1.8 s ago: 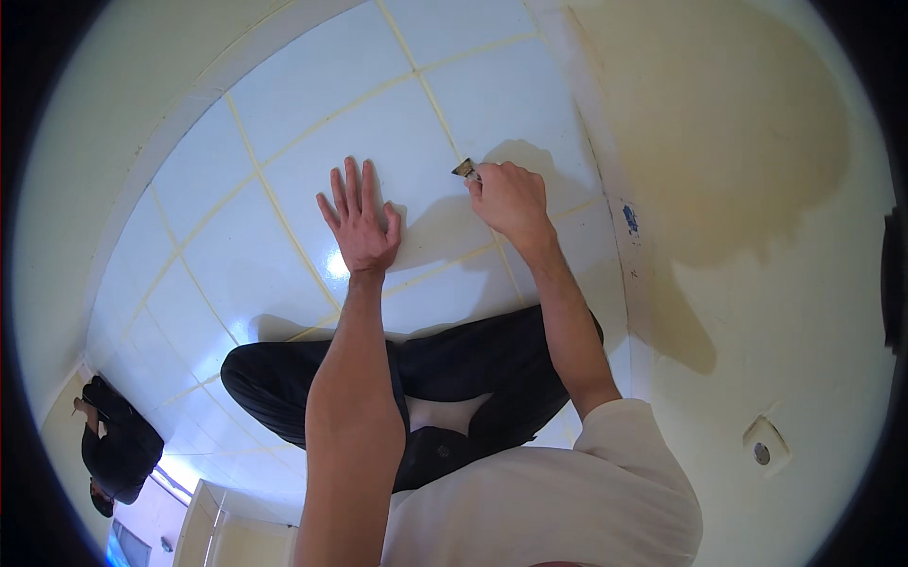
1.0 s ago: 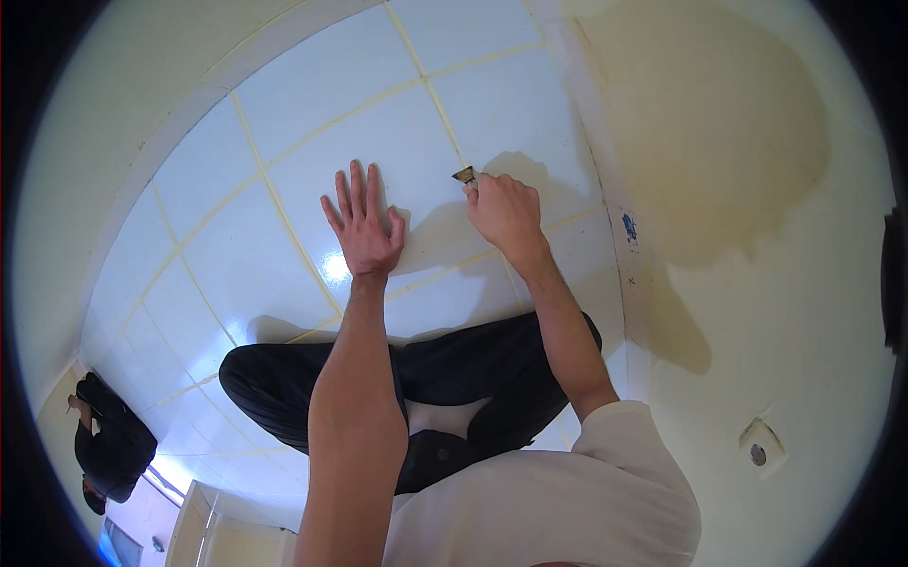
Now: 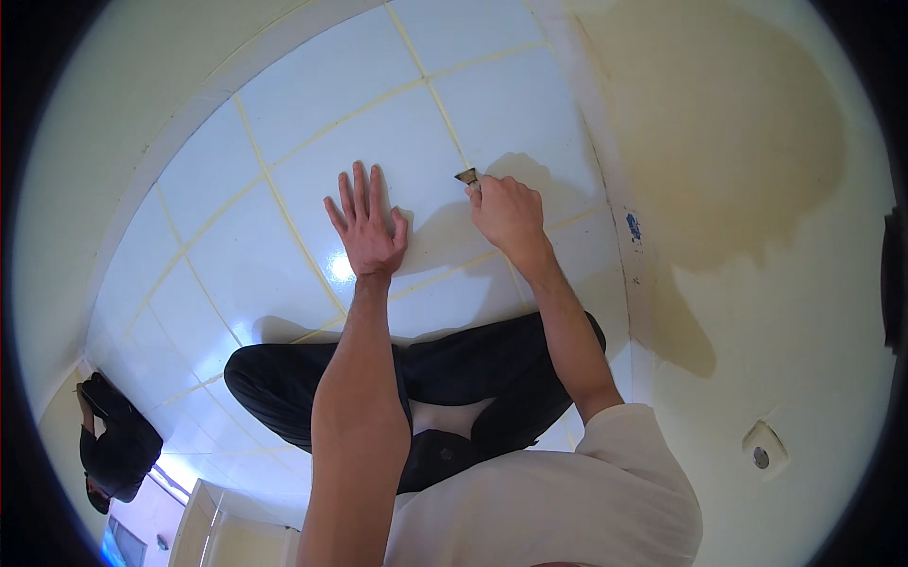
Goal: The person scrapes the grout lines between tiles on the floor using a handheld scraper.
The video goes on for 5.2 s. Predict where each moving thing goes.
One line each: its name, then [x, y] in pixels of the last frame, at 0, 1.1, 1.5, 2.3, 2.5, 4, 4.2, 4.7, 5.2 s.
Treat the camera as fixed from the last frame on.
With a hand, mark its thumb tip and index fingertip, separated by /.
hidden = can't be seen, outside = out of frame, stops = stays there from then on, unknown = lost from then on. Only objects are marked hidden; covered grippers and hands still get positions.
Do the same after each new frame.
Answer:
small metal scraper: [470, 179] [468, 180] [465, 179] [500, 162] [497, 170] [485, 180] [488, 182] [486, 179] [481, 178]
right hand: [471, 191]/[485, 199] [470, 191]/[484, 198] [467, 192]/[481, 197] [506, 178]/[517, 184] [506, 190]/[515, 188] [490, 194]/[499, 195] [492, 196]/[501, 197] [491, 191]/[502, 197] [484, 195]/[494, 200]

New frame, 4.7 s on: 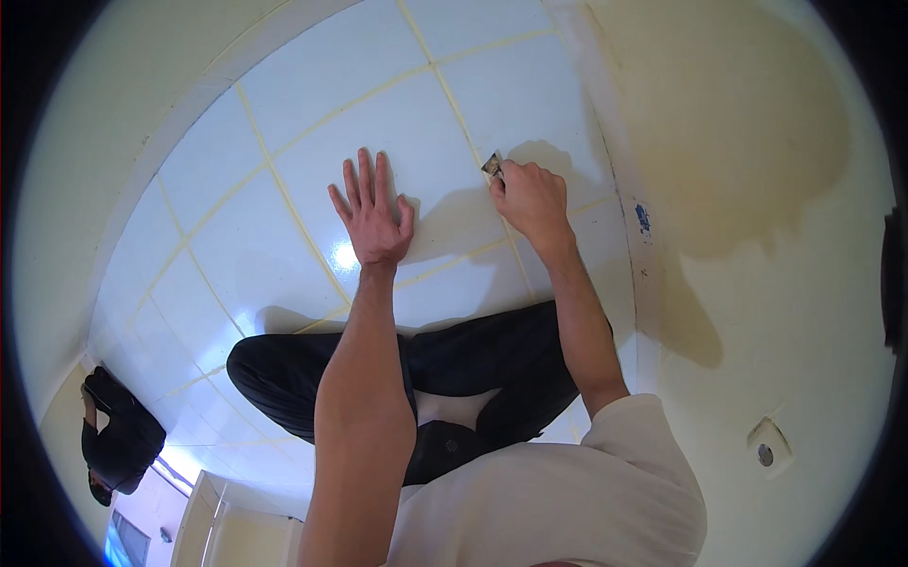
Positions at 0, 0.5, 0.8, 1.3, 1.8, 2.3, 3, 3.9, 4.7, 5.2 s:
small metal scraper: [494, 169] [489, 167] [489, 167] [490, 166] [492, 171] [484, 152] [484, 160] [485, 155] [485, 153] [473, 176]
right hand: [499, 181]/[510, 186] [492, 184]/[502, 190] [493, 182]/[503, 186] [494, 181]/[504, 183] [497, 185]/[506, 189] [487, 169]/[498, 174] [484, 173]/[495, 178] [488, 170]/[498, 175] [487, 168]/[498, 174] [475, 194]/[490, 201]

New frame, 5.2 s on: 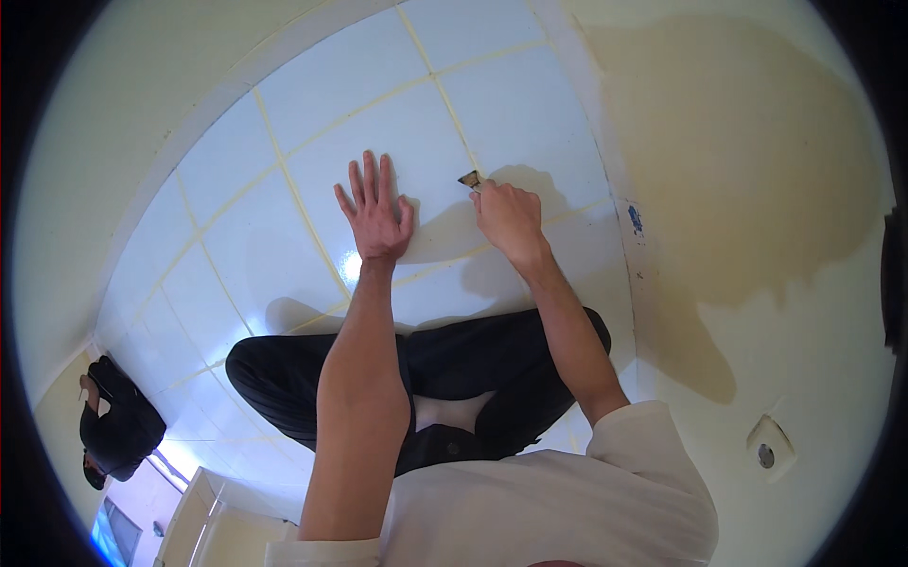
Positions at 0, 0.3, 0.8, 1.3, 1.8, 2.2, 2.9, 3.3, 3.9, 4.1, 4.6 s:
right hand: [474, 198]/[489, 206] [474, 196]/[492, 204] [492, 197]/[510, 203] [478, 193]/[495, 204] [479, 198]/[497, 212] [478, 201]/[492, 214] [480, 199]/[495, 211] stops

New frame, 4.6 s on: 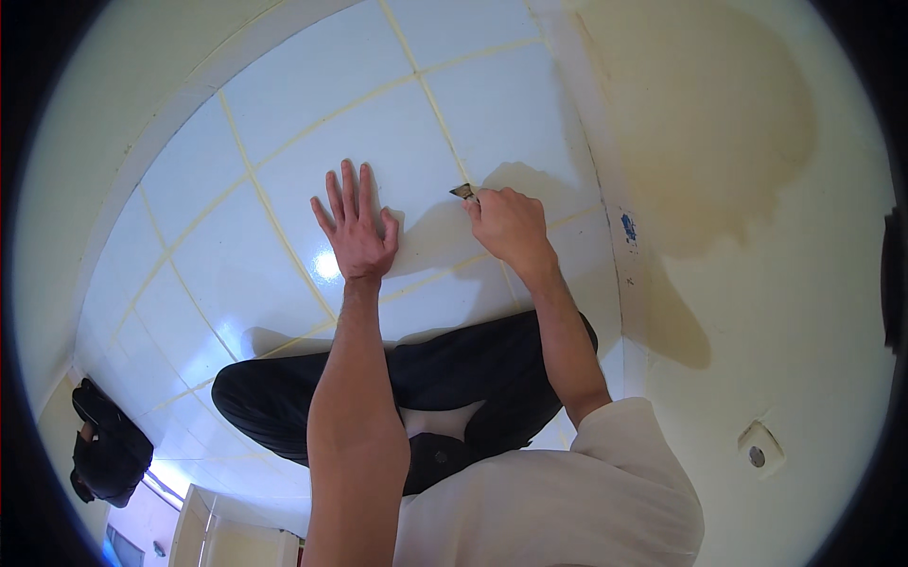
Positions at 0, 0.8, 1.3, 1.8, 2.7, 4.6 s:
small metal scraper: [465, 193] [486, 166] [488, 176] [488, 171] [479, 167] [490, 168]
right hand: [467, 204]/[485, 216] [489, 186]/[502, 194] [493, 190]/[506, 193] [496, 188]/[507, 190] [495, 182]/[504, 183] [504, 188]/[510, 186]

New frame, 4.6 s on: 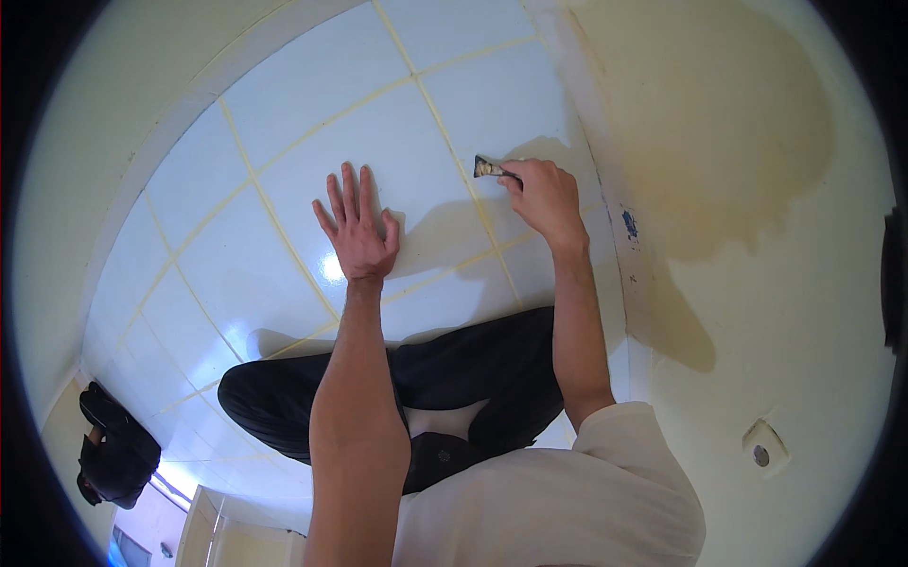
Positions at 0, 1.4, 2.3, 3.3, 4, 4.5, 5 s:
right hand: [504, 189]/[510, 186] [497, 163]/[491, 154] [491, 165]/[483, 162] [493, 160]/[483, 155] [493, 159]/[482, 157] [501, 161]/[488, 158] [494, 169]/[484, 166]

